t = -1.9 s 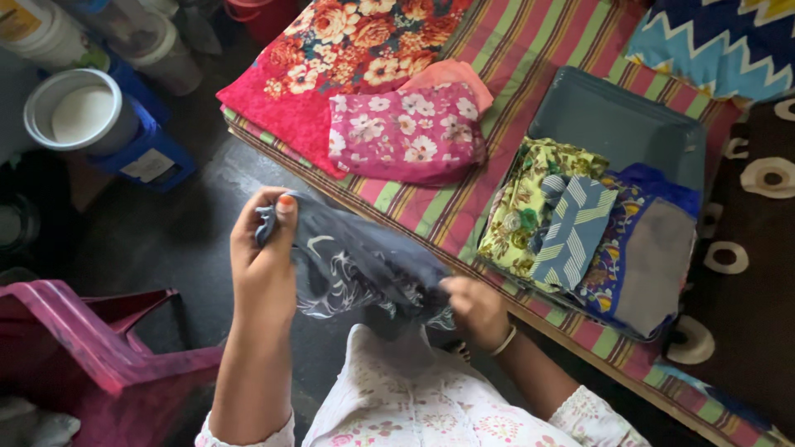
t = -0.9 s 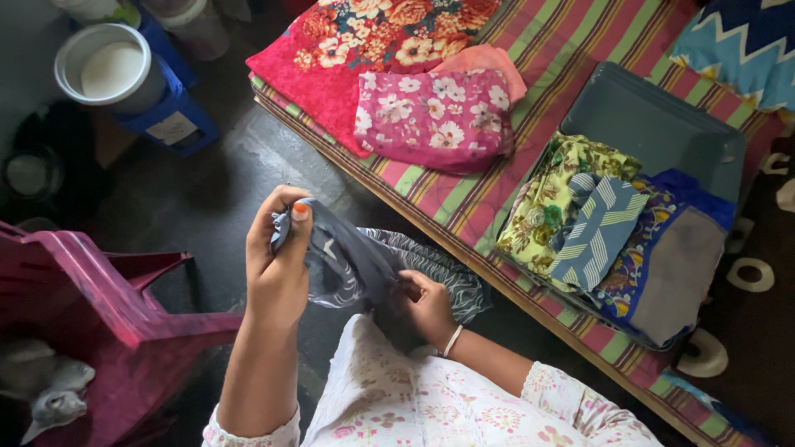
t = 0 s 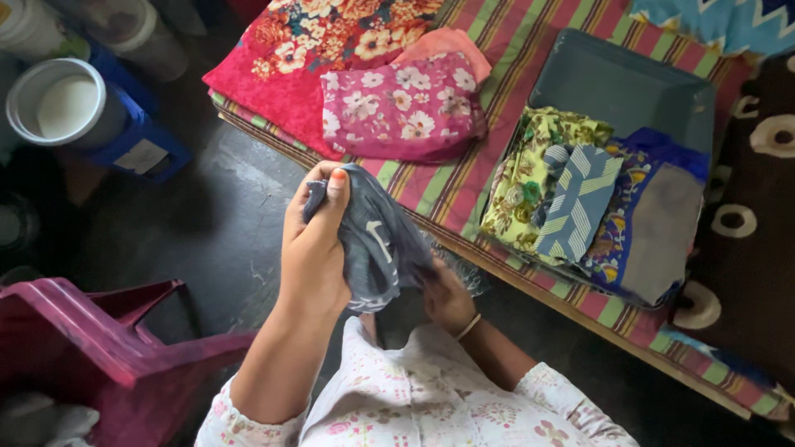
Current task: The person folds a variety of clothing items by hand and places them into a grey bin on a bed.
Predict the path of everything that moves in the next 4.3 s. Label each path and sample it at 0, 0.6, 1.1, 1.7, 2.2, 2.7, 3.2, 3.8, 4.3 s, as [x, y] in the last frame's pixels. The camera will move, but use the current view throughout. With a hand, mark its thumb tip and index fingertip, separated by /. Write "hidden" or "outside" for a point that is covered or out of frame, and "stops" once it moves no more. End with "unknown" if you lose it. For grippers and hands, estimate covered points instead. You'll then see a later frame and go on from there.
dark grey cloth with white print: [379, 242] [362, 236] [350, 234] [359, 248] [406, 271] [512, 310] [502, 292] [482, 268] [484, 262]
left hand: [338, 172]/[347, 180] [325, 159]/[333, 166] [297, 153]/[301, 158] [256, 152]/[268, 155] [288, 167]/[298, 174] [524, 303]/[510, 284] [532, 240]/[521, 236] [461, 216]/[450, 199] [442, 215]/[428, 193]
right hand: [425, 283]/[418, 263] [387, 271]/[388, 254] [407, 269]/[411, 263] [468, 296]/[467, 287] [523, 298]/[526, 270] [530, 282]/[534, 244] [519, 291]/[517, 270] [548, 250]/[540, 247] [553, 245]/[563, 227]

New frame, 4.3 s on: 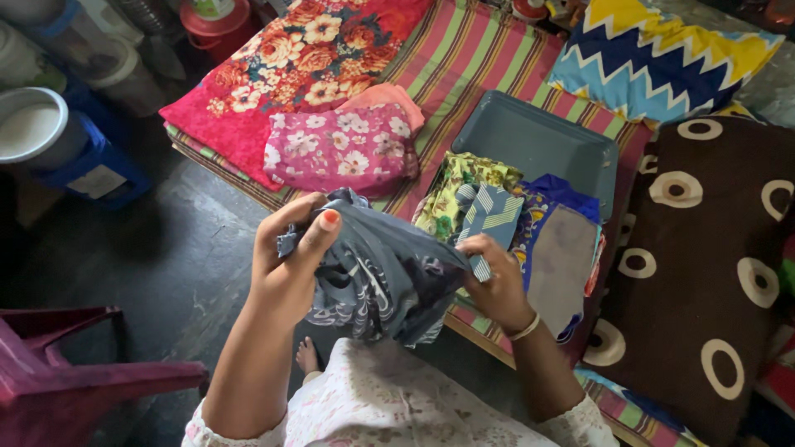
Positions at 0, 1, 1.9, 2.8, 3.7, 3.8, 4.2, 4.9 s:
dark grey cloth with white print: [379, 273] [354, 275] [318, 259] [298, 265] [309, 265] [308, 269] [331, 269] [330, 280]
left hand: [328, 223]/[322, 205] [323, 231]/[319, 219] [233, 191]/[239, 214] [249, 201]/[254, 229] [225, 201]/[214, 217] [219, 202]/[203, 211] [276, 220]/[275, 175] [329, 277]/[341, 253]
right hand: [453, 267]/[459, 250] [397, 273]/[385, 255] [428, 262]/[431, 257] [334, 307]/[346, 276] [419, 280]/[416, 272] [425, 280]/[426, 263] [407, 271]/[405, 261] [357, 290]/[377, 254]

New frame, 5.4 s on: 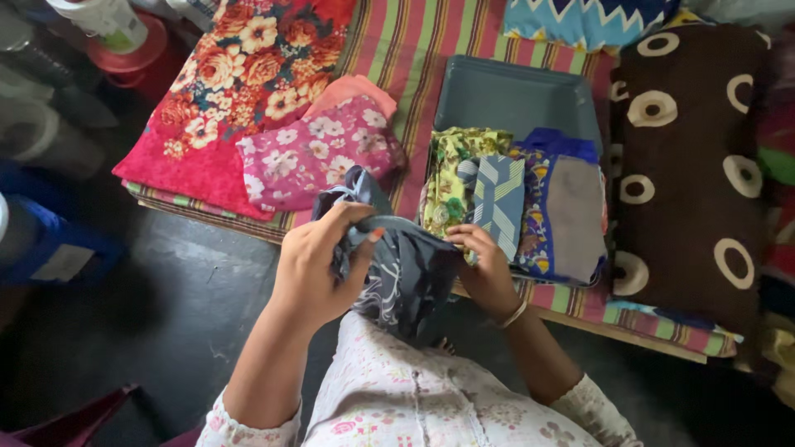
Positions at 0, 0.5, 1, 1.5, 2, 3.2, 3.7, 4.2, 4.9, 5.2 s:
dark grey cloth with white print: [397, 267] [419, 260] [418, 263] [401, 260] [400, 269] [350, 282] [305, 294] [292, 294] [337, 307] [390, 328]
left hand: [368, 240]/[370, 215] [402, 222]/[398, 209] [412, 229]/[408, 211] [381, 206]/[377, 208] [386, 231]/[382, 230] [310, 263]/[310, 257] [254, 284]/[254, 287] [213, 289]/[222, 288] [291, 333]/[302, 275] [390, 312]/[391, 283]
right hand: [448, 258]/[447, 244] [458, 254]/[454, 248] [438, 271]/[438, 253] [438, 284]/[441, 280] [424, 279]/[422, 273] [399, 261]/[406, 252] [348, 284]/[350, 264] [370, 274]/[376, 257] [414, 293]/[420, 279] [401, 299]/[417, 291]

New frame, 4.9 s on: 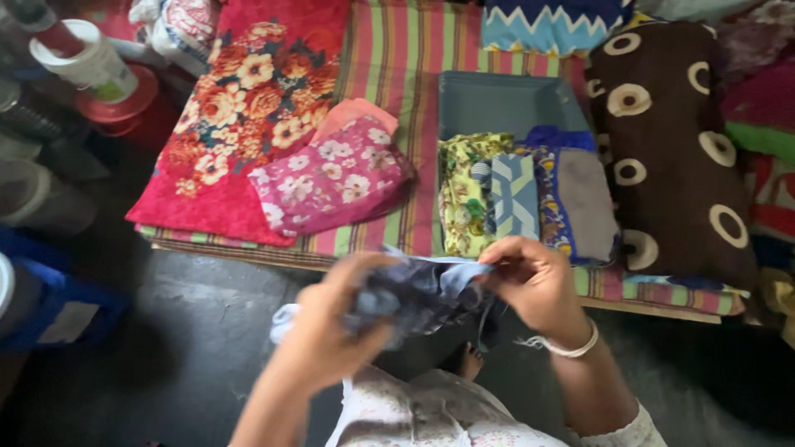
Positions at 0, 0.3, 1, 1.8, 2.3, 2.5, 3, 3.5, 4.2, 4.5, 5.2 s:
dark grey cloth with white print: [416, 298] [471, 310] [479, 266] [465, 262] [558, 253] [599, 283] [602, 170] [505, 198] [518, 168] [520, 178] [517, 204]
left hand: [383, 325]/[387, 268] [468, 296]/[463, 269] [464, 240]/[464, 224] [449, 241]/[443, 226] [499, 286]/[498, 248] [577, 292]/[590, 249] [619, 22]/outside [475, 172]/[474, 176] [526, 183]/[527, 175] [541, 212]/[536, 192] [505, 259]/[529, 229]
right hand: [481, 278]/[486, 263] [477, 282]/[494, 271] [523, 283]/[516, 248] [523, 252]/[525, 234] [703, 204]/[716, 193] [714, 247]/[722, 237] [712, 210]/[734, 192] [549, 221]/[552, 218] [537, 190]/[547, 154] [556, 218]/[552, 169] [522, 242]/[505, 200]

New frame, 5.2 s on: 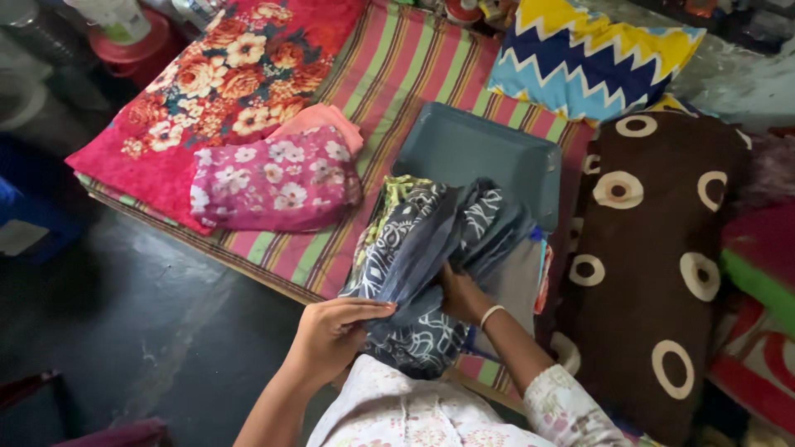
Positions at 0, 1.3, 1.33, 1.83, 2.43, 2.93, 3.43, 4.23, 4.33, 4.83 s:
dark grey cloth with white print: [425, 267] [279, 405] [289, 418] outside [247, 417] [295, 364] [437, 288] [421, 246] [419, 246] [409, 279]
left hand: [356, 332]/[388, 308] outside outside outside outside [46, 76]/[36, 66] [432, 182]/[430, 170] [404, 244]/[408, 241] [399, 246]/[403, 243] [376, 272]/[380, 259]
right hand: [439, 302]/[436, 253] [610, 354]/[602, 334] [634, 361]/[627, 336] outside outside [765, 326]/[763, 311] [526, 202]/[536, 188] [396, 270]/[416, 235] [394, 273]/[410, 239] [446, 243]/[464, 220]

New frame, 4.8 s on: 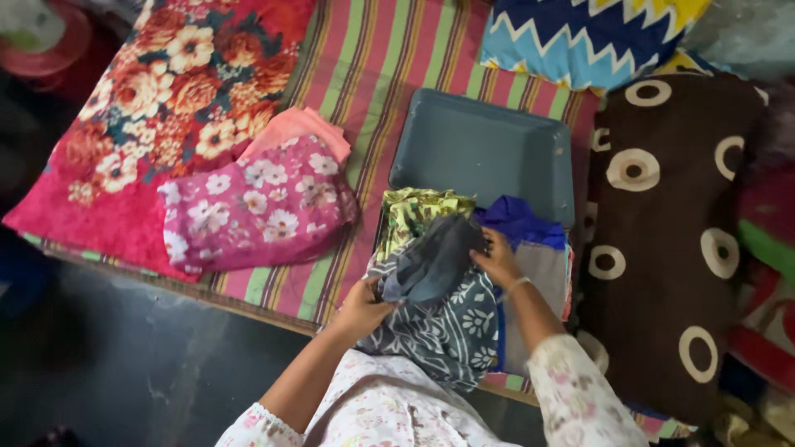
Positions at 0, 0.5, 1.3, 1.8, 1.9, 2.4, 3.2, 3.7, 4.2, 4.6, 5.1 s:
dark grey cloth with white print: [435, 298] [425, 301] [380, 416] outside outside outside [545, 184] [681, 26] [438, 291] [417, 318] [461, 245]
left hand: [402, 302]/[403, 286] [370, 315]/[367, 286] [232, 340]/[203, 296] [242, 351]/[258, 296] [249, 387]/[242, 325] outside [473, 229]/[496, 64] [535, 251]/[620, 119] [362, 418]/[388, 374] [320, 444]/[354, 391] [391, 256]/[397, 249]
right hand: [466, 249]/[481, 220] [457, 240]/[467, 216] outside outside outside outside [621, 254]/[654, 208] [524, 368]/[532, 334] [492, 436]/[498, 390] outside [604, 307]/[589, 295]

